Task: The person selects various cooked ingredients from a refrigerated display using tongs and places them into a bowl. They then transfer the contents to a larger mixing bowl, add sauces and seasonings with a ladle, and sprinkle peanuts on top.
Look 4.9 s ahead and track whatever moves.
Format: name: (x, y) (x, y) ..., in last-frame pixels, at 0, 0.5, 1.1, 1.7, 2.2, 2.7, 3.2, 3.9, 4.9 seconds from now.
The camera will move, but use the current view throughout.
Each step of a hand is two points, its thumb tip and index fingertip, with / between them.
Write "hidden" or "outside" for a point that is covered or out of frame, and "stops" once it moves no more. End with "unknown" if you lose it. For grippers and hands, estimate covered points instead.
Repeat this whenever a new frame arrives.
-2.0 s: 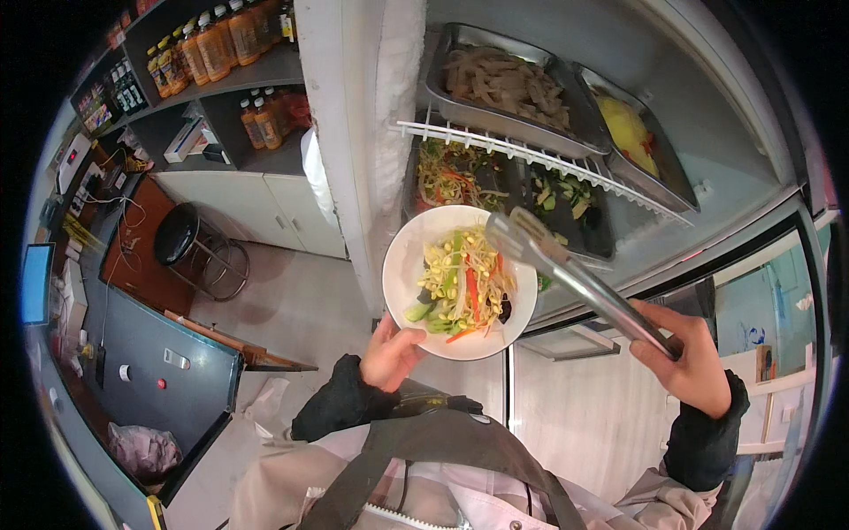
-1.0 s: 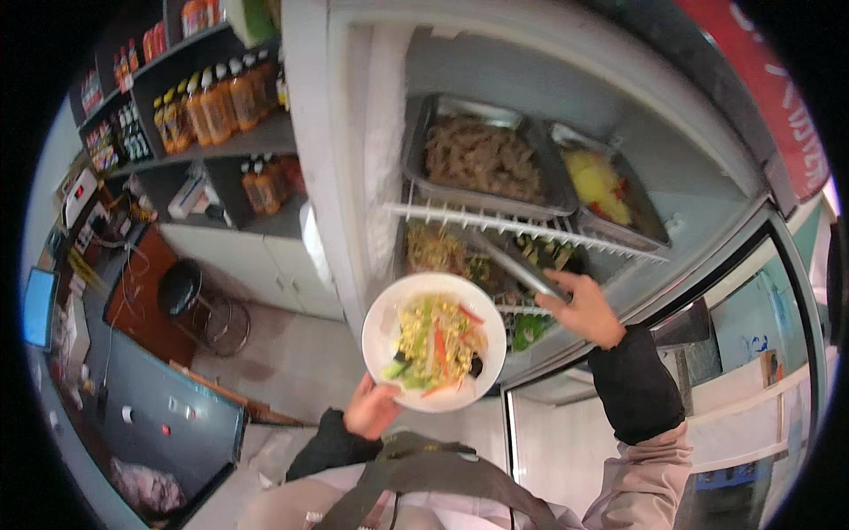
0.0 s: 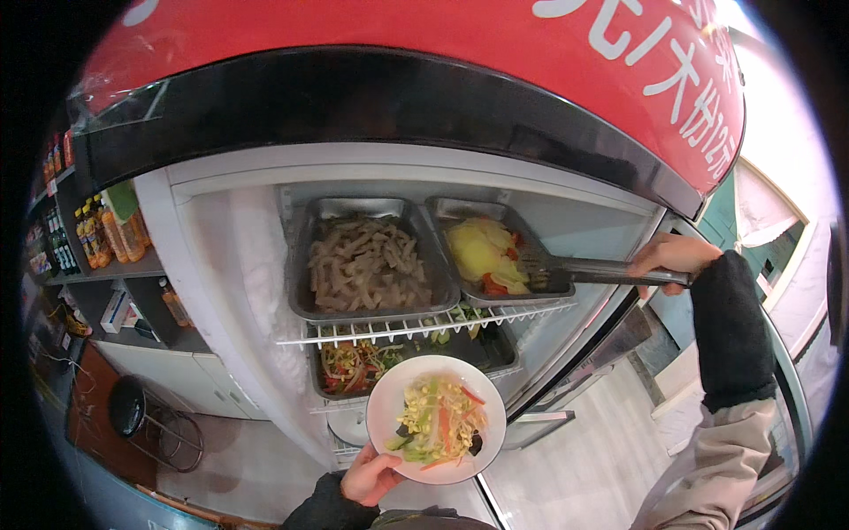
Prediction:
white bowl: (436, 419) (443, 411) (443, 412) (442, 410) (441, 408) (451, 421) (429, 424) (423, 418) (402, 427)
metal tongs: (604, 272) (592, 273) (586, 278) (547, 286) (602, 306) (524, 432) (529, 422) (588, 348) (527, 409)
bunch of potato slices: (483, 250) (483, 250) (483, 250) (485, 253) (534, 265) (459, 416) (423, 419) (418, 407) (396, 415)
right hand: (636, 272)/(642, 288) (633, 272)/(634, 295) (624, 282)/(635, 309) (583, 309)/(576, 322) (645, 345)/(624, 339) (587, 471)/(572, 456) (596, 471)/(589, 438) (637, 418)/(641, 375) (606, 465)/(601, 424)

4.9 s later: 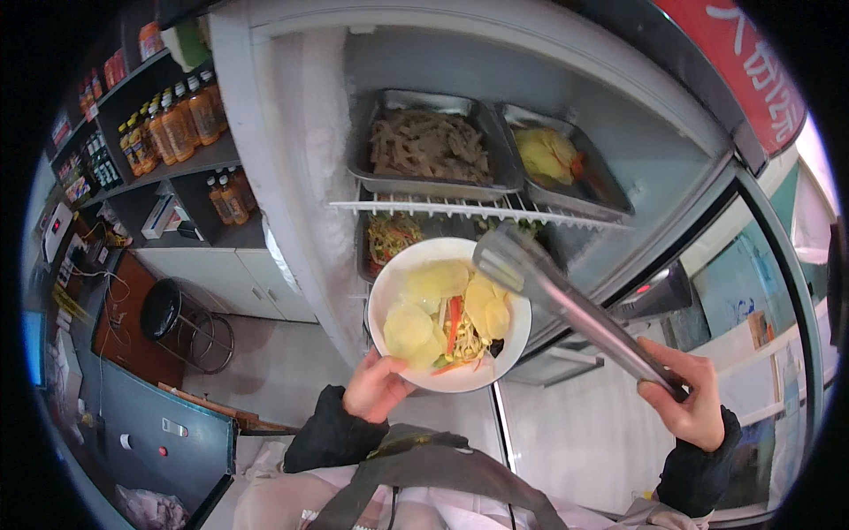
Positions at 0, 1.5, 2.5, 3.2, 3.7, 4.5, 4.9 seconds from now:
white bowl: (448, 315) (412, 301) (432, 349) (411, 332) (411, 329) (401, 326) (404, 319)
metal tongs: (581, 310) (561, 142) (546, 325) (538, 309) (535, 325) (492, 166) (568, 175)
bunch of potato slices: (442, 306) (412, 295) (425, 349) (404, 329) (404, 328) (394, 325) (396, 319)
bunch of brown jelly strips: hidden (463, 111) (426, 326) (412, 310) (410, 307) (399, 305) (401, 296)
small bunch of brown jelly strips: hidden hidden hidden hidden hidden (418, 145) (461, 156)
left hand: (403, 362)/(412, 329) (373, 349)/(374, 314) (399, 396)/(395, 363) (377, 387)/(376, 350) (378, 382)/(377, 346) (368, 379)/(368, 341) (369, 368)/(370, 334)
right hand: (647, 390)/(650, 344) (617, 171)/(593, 172) (626, 365)/(609, 329) (606, 361)/(595, 324) (607, 389)/(600, 350) (548, 205)/(543, 179) (646, 258)/(635, 223)

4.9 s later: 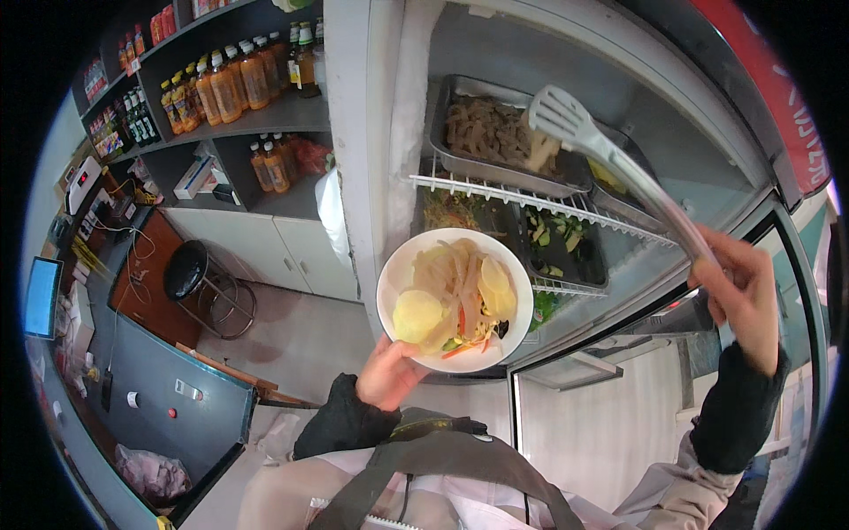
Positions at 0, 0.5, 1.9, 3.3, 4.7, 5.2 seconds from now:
white bowl: (455, 301) (483, 305) (502, 302) (445, 346) (438, 335) (442, 331)
metal tongs: (637, 183) (605, 320) (696, 194) (524, 257) (478, 234) (499, 234)
bunch of potato slices: (442, 301) (470, 305) (490, 301) (433, 348) (427, 339) (430, 334)
bunch of brown jelly strips: (455, 278) (481, 293) (510, 295) (446, 341) (442, 332) (446, 325)
small bunch of brown jelly strips: (541, 148) (491, 271) (509, 274) (439, 328) (436, 319) (438, 313)
small portion of potato slices: hidden hidden (649, 144) (452, 303) (444, 293) (452, 288)
left hand: (415, 346)/(417, 312) (438, 346)/(446, 315) (457, 340)/(465, 309) (413, 392)/(409, 357) (405, 383)/(403, 350) (407, 377)/(407, 343)
right hand: (697, 268)/(689, 235) (656, 393)/(661, 354) (720, 253)/(717, 234) (575, 287)/(568, 257) (516, 254)/(517, 237) (542, 264)/(537, 244)

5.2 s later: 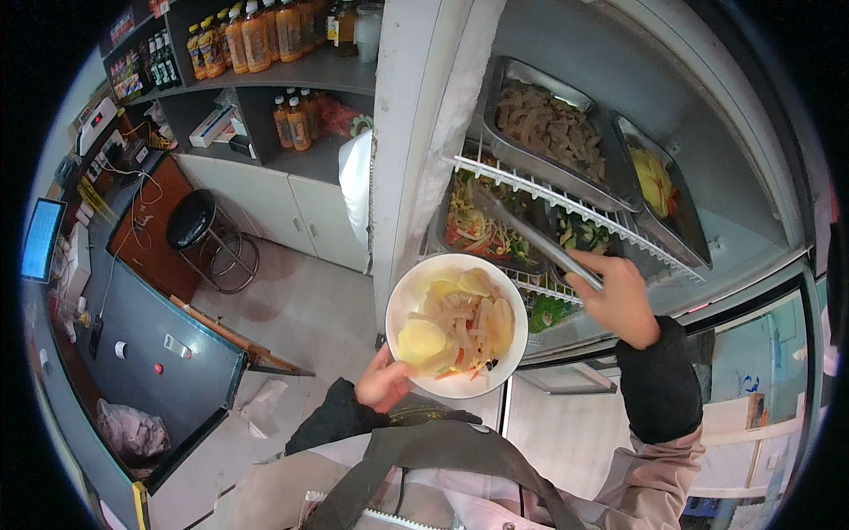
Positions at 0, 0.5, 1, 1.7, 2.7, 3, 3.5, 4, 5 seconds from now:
white bowl: (456, 326) (459, 317) (457, 323) (429, 348) (350, 502) (278, 490) (408, 486) (662, 437) (748, 371)
metal tongs: (537, 237) (580, 318) (577, 313) (534, 256) hidden hidden hidden hidden hidden
bunch of potato slices: (443, 327) (445, 318) (442, 323) (415, 347) (339, 501) (273, 485) (420, 486) (649, 434) (748, 370)
bunch of brown jelly strips: (462, 321) (466, 311) (464, 319) (433, 349) (353, 504) (285, 497) hidden hidden (748, 370)
small portion of potato slices: (474, 282) (474, 273) (472, 279) (438, 302) (343, 470) hidden hidden hidden hidden
bunch of bean sprout salad: (480, 201) (488, 252) (467, 294) (428, 324) (343, 485) (268, 481) (399, 472) (653, 423) (750, 365)
glass fridge door: (661, 421) (661, 421) (661, 421) (661, 421) (614, 477) (623, 481) (575, 330) hidden hidden
left hand: (412, 369)/(416, 333) (415, 360)/(419, 324) (409, 364)/(415, 328) (373, 382)/(393, 351) outside/(322, 507) (259, 529)/(257, 498) (415, 492)/(436, 473) (637, 455)/(633, 455) (747, 373)/(744, 370)
right hand: (577, 278)/(575, 255) (633, 393)/(637, 356) (623, 385)/(630, 354) (549, 324)/(564, 308) outside outside/(481, 520) outside/(455, 525) (622, 510)/(620, 505) (723, 424)/(720, 425)

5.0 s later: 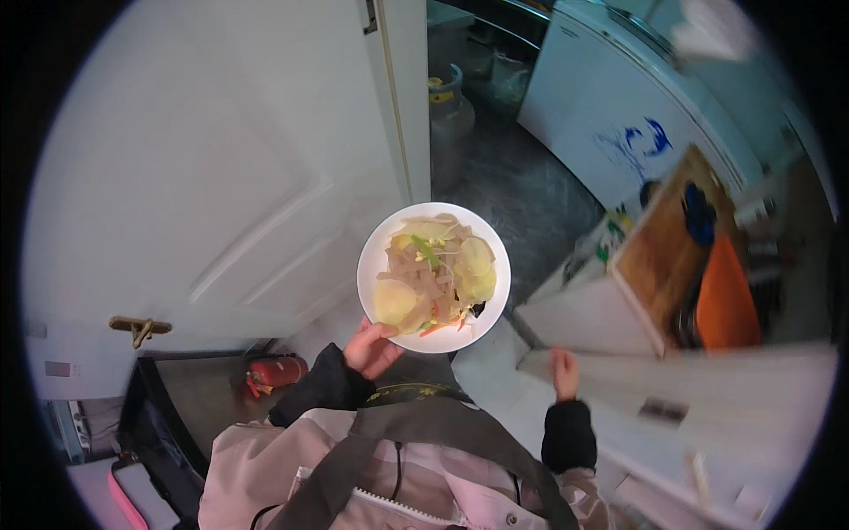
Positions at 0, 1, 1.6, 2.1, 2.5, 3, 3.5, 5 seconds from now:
white bowl: (434, 277) outside outside outside outside outside (279, 7) (107, 175)
bunch of potato slices: (427, 280) outside outside outside outside outside (277, 9) (108, 174)
bunch of brown jelly strips: (426, 278) outside outside outside outside outside (282, 5) (108, 174)
bunch of bean sprout salad: (428, 249) outside outside outside outside outside (275, 6) (101, 181)
left hand: (391, 329)/(402, 300) outside outside/(407, 1) outside outside unknown
right hand: (554, 359)/(551, 359) outside/(529, 1) (496, 18)/(502, 21) (444, 6)/(449, 8) outside outside (341, 2)/outside (100, 122)/(100, 120)

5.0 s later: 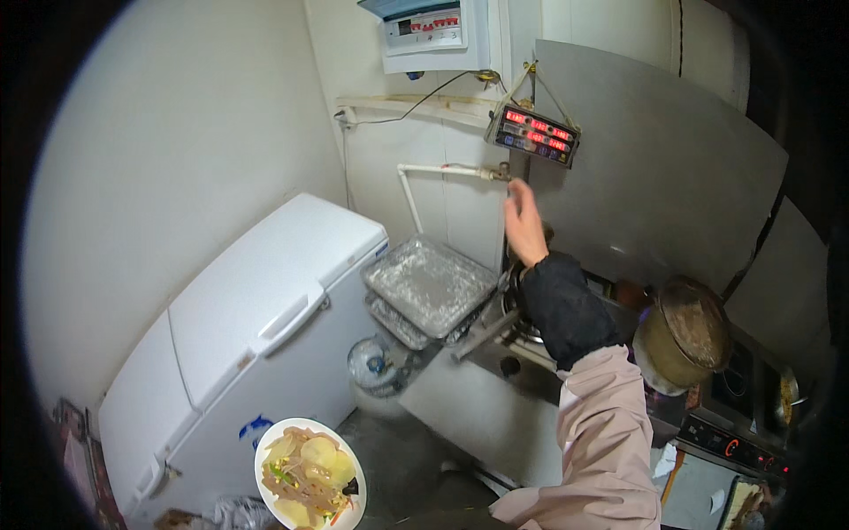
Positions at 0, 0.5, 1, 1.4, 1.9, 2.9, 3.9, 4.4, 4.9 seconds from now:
white bowl: (309, 477) (370, 493) (445, 503) (510, 503) outside outside hidden hidden hidden
bunch of potato slices: (316, 469) (377, 491) (452, 508) (516, 513) outside outside hidden hidden hidden
bunch of brown jelly strips: (308, 490) (366, 499) (438, 500) (500, 493) outside outside hidden hidden hidden
bunch of bean sprout salad: (280, 473) (352, 485) (448, 486) (530, 474) outside outside hidden hidden hidden
right hand: (507, 201)/(514, 185) (510, 152)/(525, 134) (531, 369)/(553, 350) outside outside unknown

